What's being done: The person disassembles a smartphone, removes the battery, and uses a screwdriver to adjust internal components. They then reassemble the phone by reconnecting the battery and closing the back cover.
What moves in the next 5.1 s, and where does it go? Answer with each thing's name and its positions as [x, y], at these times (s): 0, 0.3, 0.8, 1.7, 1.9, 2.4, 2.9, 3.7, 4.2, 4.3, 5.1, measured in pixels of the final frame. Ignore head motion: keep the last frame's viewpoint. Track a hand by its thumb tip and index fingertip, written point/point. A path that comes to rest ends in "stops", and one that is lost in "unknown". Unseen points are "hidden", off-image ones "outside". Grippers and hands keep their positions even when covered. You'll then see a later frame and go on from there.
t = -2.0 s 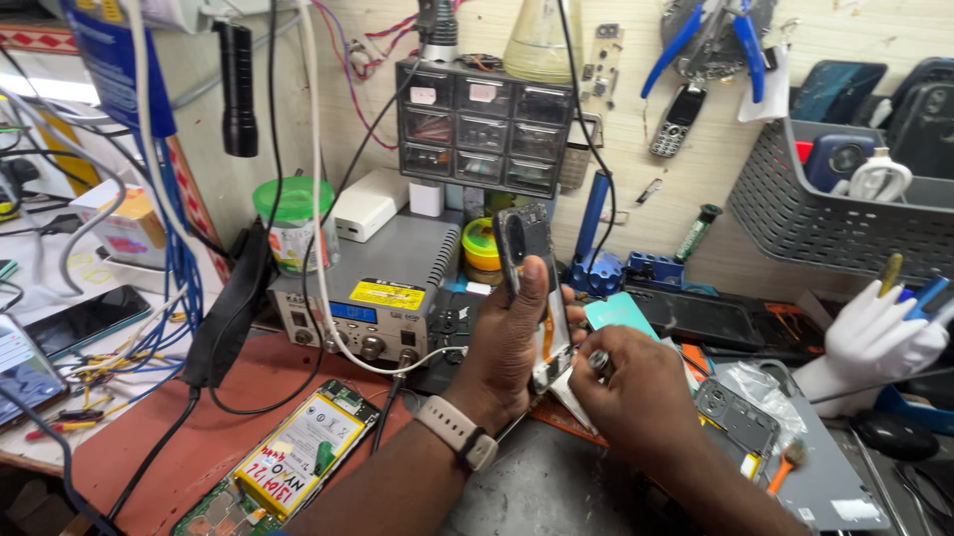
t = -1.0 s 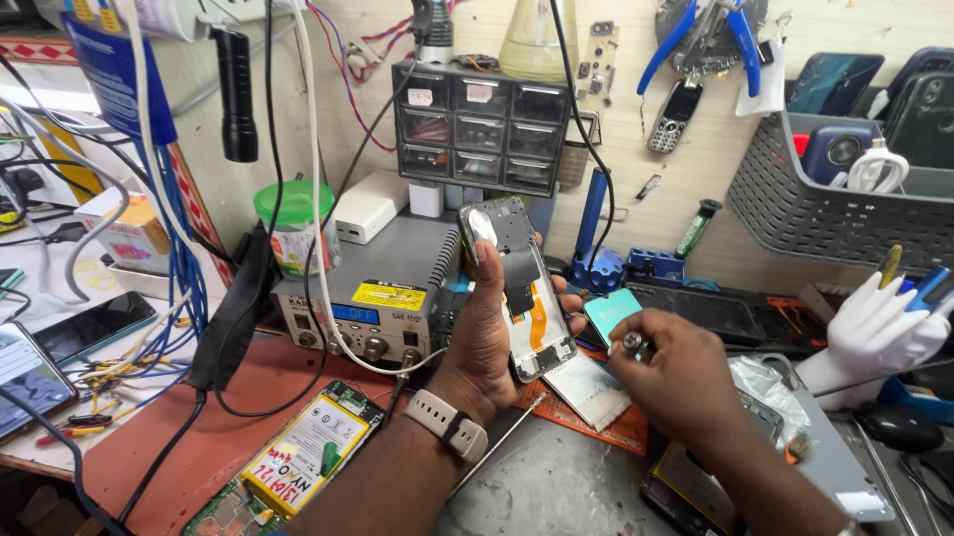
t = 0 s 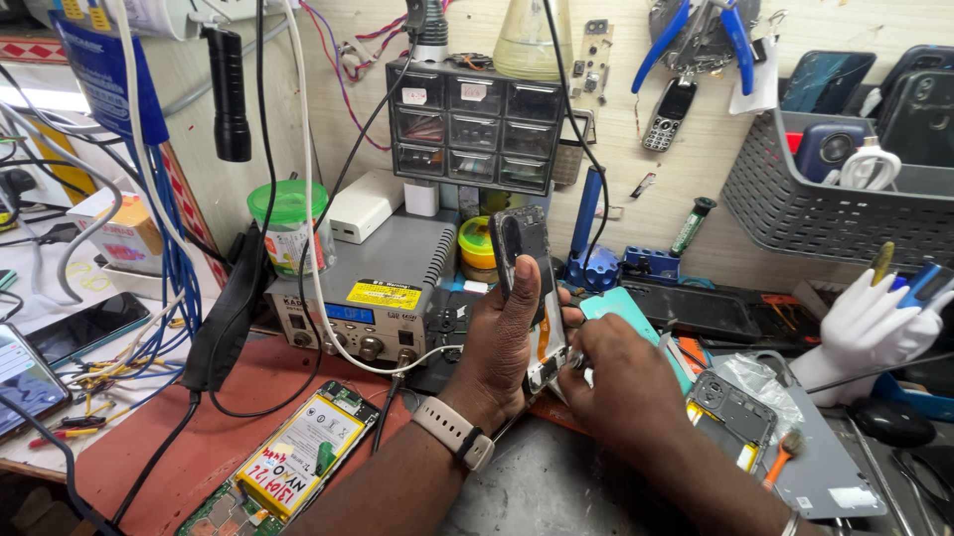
opened smartphone with orange flex cable: [534, 295] [518, 293] [507, 291] [504, 287] [505, 287] [503, 286] [509, 288] [502, 284] [512, 289] [516, 290] [522, 292]
silver precision screwdriver: [660, 337] [631, 348] [763, 332] [631, 344] [618, 345] [604, 349] [595, 352] [602, 346] [635, 343] [655, 343] outside
left hand: [522, 264]/[554, 292] [495, 253]/[540, 280] [480, 248]/[525, 270] [457, 245]/[520, 240] [456, 245]/[520, 241] [463, 249]/[517, 246] [474, 248]/[526, 270] [468, 248]/[527, 271] [440, 242]/[532, 243] [445, 247]/[537, 250] [463, 250]/[545, 258]
right hand: [567, 370]/[585, 361] [616, 338]/[617, 330] [738, 303]/[721, 313] [628, 353]/[641, 331] [615, 357]/[633, 339] [601, 361]/[614, 345] [604, 367]/[584, 318] [621, 364]/[614, 356] [636, 346]/[632, 351] [654, 336]/[641, 349] outside

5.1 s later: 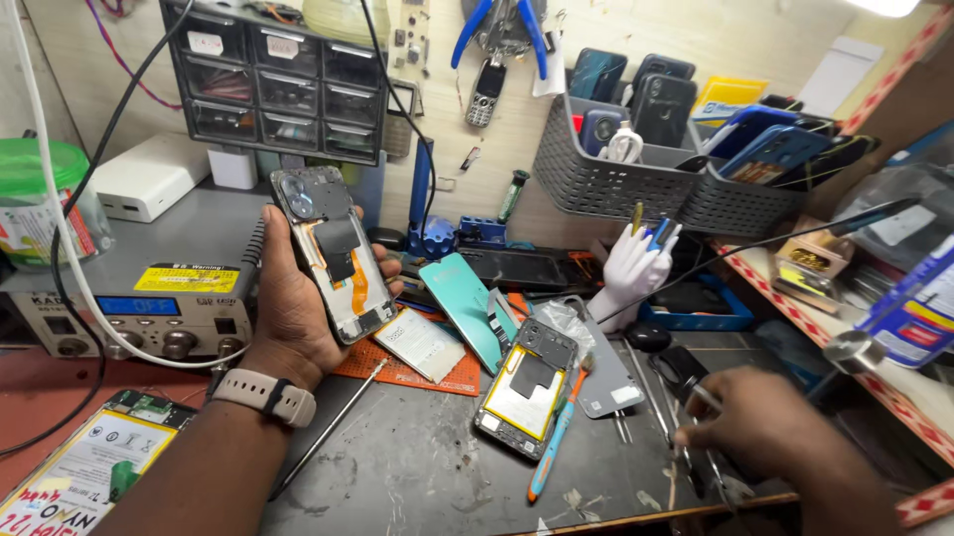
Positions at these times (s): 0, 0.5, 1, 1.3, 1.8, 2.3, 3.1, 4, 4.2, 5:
silver precision screwdriver: [704, 399] [737, 463] [781, 181] [692, 219] [698, 328] [697, 282] [696, 203] [730, 470] [705, 439] [626, 339]
thin metal pry tool: [721, 479] [721, 479] [721, 479] [721, 479] [721, 479] [721, 479] [721, 479] [664, 450] [648, 420] [602, 331]
right hand: [678, 442]/[698, 421] [713, 490]/[722, 472] [694, 220]/[699, 226] [667, 235]/[694, 231] [674, 362]/[699, 350] [686, 434]/[693, 422] [666, 216]/[672, 244] [681, 477]/[677, 467] [590, 446]/[593, 445] [612, 347]/[627, 354]

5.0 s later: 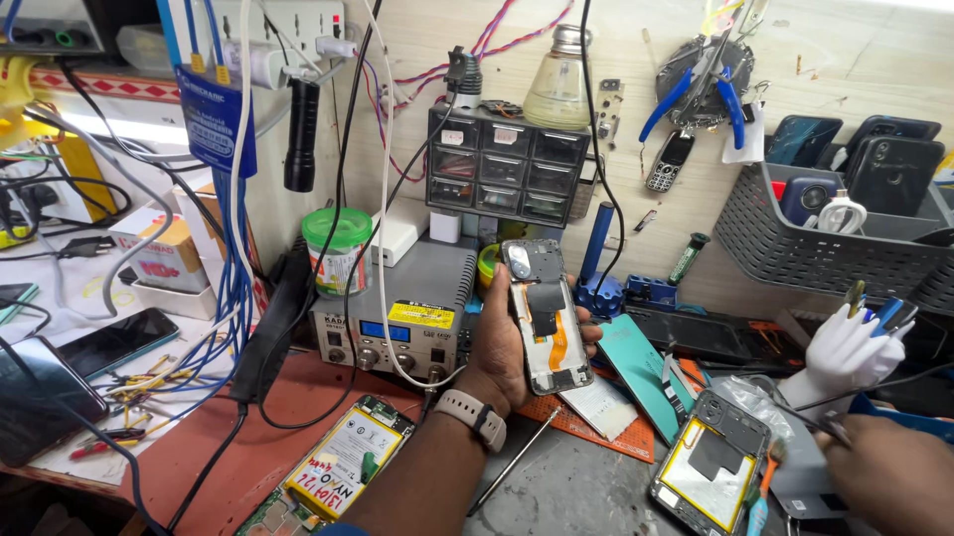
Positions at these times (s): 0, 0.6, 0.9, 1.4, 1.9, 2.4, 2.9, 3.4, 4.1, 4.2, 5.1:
opened smartphone with orange flex cable: [546, 316] [549, 318] [550, 320] [539, 316] [552, 327] [542, 324] [563, 307] [558, 302] [548, 297] [548, 296] [549, 305]
silver precision screwdriver: [838, 433] [816, 456] stops
thin metal pry tool: [802, 418] [855, 381] [793, 395] [665, 425] stops
left hand: [492, 265]/[570, 277] [496, 266]/[576, 280] [499, 266]/[577, 282] [482, 271]/[552, 281] [496, 270]/[574, 284] [503, 271]/[561, 281] [567, 293]/[551, 277] [566, 300]/[560, 283] [543, 282]/[565, 302] [547, 284]/[566, 302] [580, 335]/[580, 281]
right hand: [814, 440]/[834, 452] [834, 361]/[866, 355] [664, 333]/[663, 313] [600, 335]/[609, 306] [584, 354]/[589, 359] [568, 353]/[574, 361] [570, 361]/[570, 365] [585, 344]/[583, 345] [577, 368]/[573, 335] [581, 367]/[572, 335] [599, 338]/[606, 338]

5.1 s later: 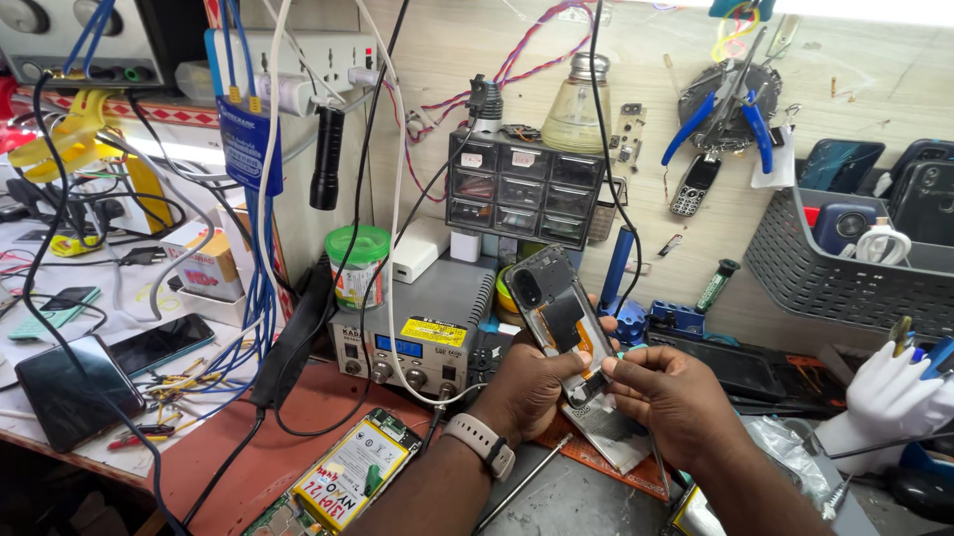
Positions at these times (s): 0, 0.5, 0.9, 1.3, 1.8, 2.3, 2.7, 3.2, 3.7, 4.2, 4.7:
opened smartphone with orange flex cable: [562, 325] [576, 328] [582, 330] [578, 326] [574, 330] [579, 340] [583, 343] [584, 344] [572, 340] stops
left hand: [590, 357]/[593, 302] [603, 359]/[601, 345] [608, 362]/[605, 351] [602, 357]/[601, 346] [603, 357]/[606, 351] [604, 369]/[603, 354] [609, 380]/[608, 353] [607, 381]/[608, 364] [599, 359]/[600, 348] [592, 349]/[595, 338] [588, 346]/[591, 338]
right hand: [612, 360]/[622, 361] [631, 355]/[643, 354] [627, 356]/[642, 352] [616, 358]/[644, 346] [628, 349]/[637, 345] [619, 361]/[627, 357] [619, 360]/[622, 362] [622, 361]/[629, 370] [611, 365]/[618, 371] [616, 358]/[621, 358] [618, 353]/[623, 354]

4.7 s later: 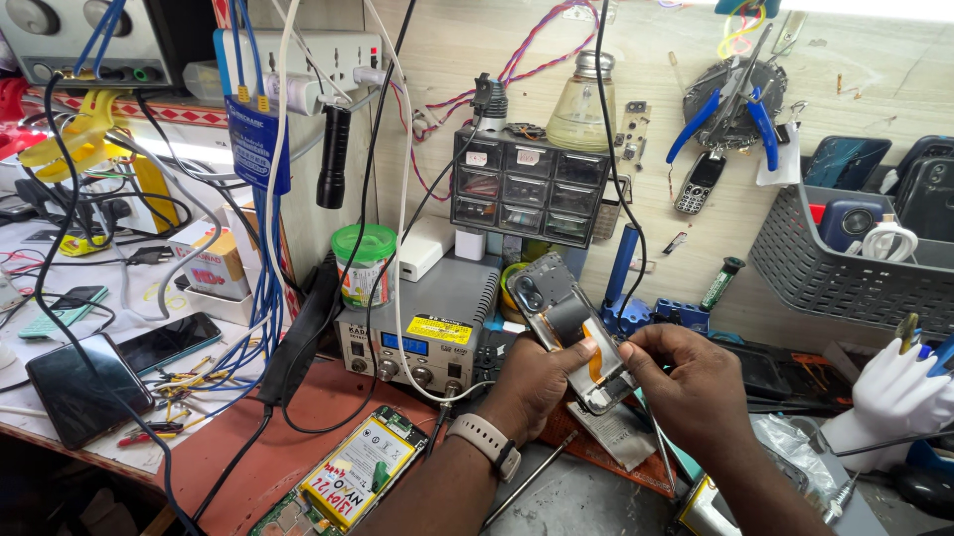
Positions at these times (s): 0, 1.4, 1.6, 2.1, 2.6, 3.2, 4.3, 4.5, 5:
opened smartphone with orange flex cable: [572, 333] [567, 333] [585, 339] [577, 355] [581, 359] [583, 362] [567, 350] [565, 346] [572, 352]
left hand: [593, 344]/[595, 337] [585, 324]/[595, 322] [604, 356]/[599, 344] [528, 294]/[597, 326] [554, 301]/[597, 323] [590, 333]/[595, 332] [528, 295]/[587, 324] stops
right hand: [623, 352]/[627, 353] [603, 357]/[607, 347] [619, 358]/[620, 354] [602, 372]/[606, 383] [607, 378]/[613, 376] [611, 387]/[616, 382] [563, 401]/[578, 403] [562, 400]/[571, 414] [579, 392]/[585, 408]

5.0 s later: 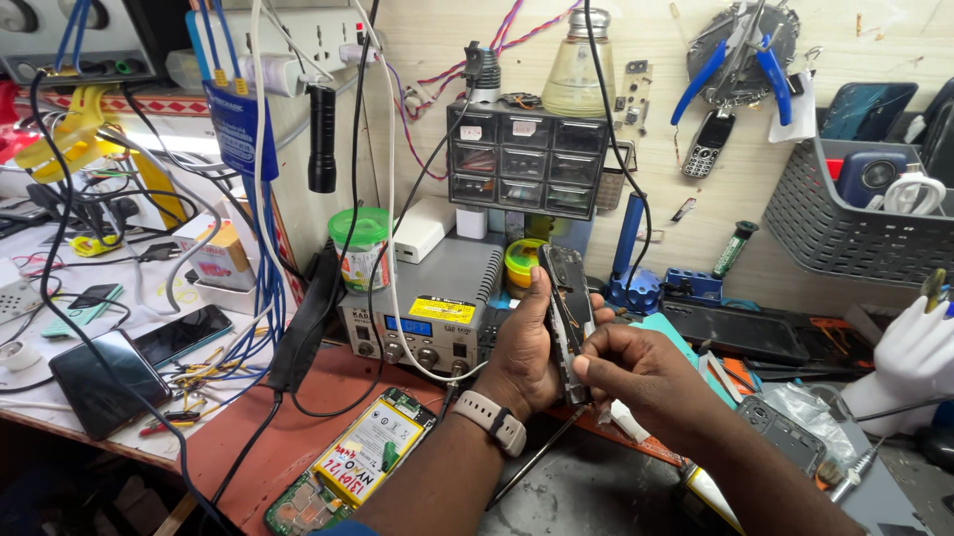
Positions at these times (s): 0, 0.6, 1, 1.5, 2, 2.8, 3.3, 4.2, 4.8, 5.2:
opened smartphone with orange flex cable: [571, 325] [572, 378] [579, 381] [579, 376] [578, 375] [573, 362] [571, 350] [590, 362] stops
left hand: [526, 269]/[589, 295] [616, 327]/[615, 361] [627, 343]/[609, 376] [598, 302]/[627, 354] [596, 301]/[636, 352] [574, 277]/[630, 323] [555, 267]/[620, 304] [579, 289]/[634, 316] [589, 293]/[636, 320] [591, 294]/[636, 318]
right hand: [578, 364]/[585, 380] [620, 356]/[641, 323] [625, 372]/[658, 337] [628, 356]/[646, 326] [636, 351]/[653, 330] [642, 321]/[644, 314] [642, 321]/[639, 307] [646, 320]/[657, 307] [642, 330]/[660, 320] [646, 328]/[666, 325]

